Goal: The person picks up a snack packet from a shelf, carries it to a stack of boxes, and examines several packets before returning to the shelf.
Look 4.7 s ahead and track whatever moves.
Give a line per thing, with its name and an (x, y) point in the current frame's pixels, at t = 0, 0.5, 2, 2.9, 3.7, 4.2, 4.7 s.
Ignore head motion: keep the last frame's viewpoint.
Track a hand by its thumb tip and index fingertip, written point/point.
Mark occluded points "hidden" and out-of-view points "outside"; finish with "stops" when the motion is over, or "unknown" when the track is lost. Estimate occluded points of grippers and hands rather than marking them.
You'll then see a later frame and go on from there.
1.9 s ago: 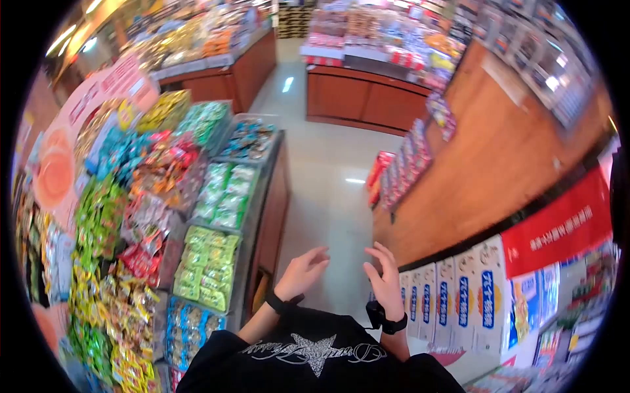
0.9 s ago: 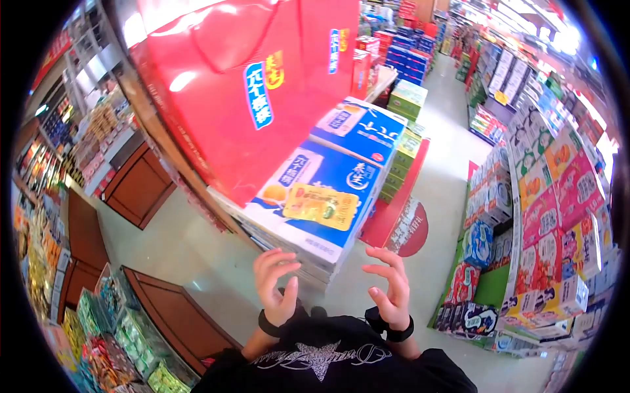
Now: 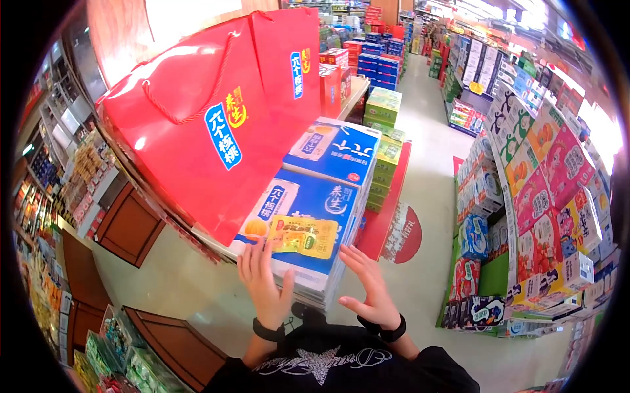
right hand: (337, 300)/(343, 256) (324, 291)/(334, 245) (318, 297)/(333, 247) stops

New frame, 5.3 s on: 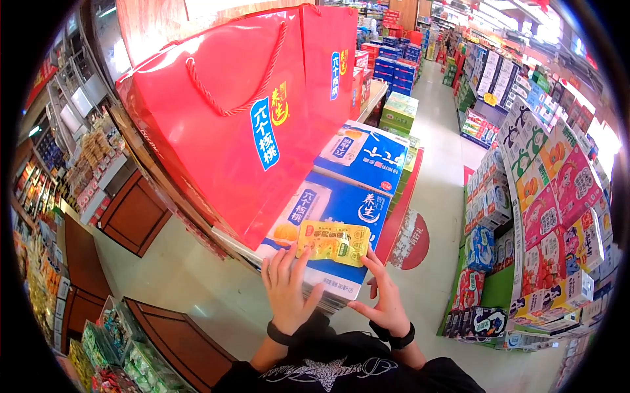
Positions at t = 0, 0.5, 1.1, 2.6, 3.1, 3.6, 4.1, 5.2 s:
yellow snack packet: (334, 243) (333, 242) (334, 243) (345, 284) (348, 285) (345, 280) (345, 278) (350, 277)
left hand: (323, 282)/(305, 252) (323, 282)/(305, 251) (322, 282)/(304, 251) (318, 300)/(318, 292) (328, 310)/(322, 297) (324, 309)/(321, 298) (318, 304)/(317, 296) (325, 300)/(321, 301)
right hand: (347, 303)/(365, 259) (347, 304)/(364, 258) (349, 303)/(366, 257) (374, 304)/(370, 293) (380, 299)/(375, 289) (379, 299)/(377, 291) (379, 299)/(379, 291) (379, 298)/(384, 293)

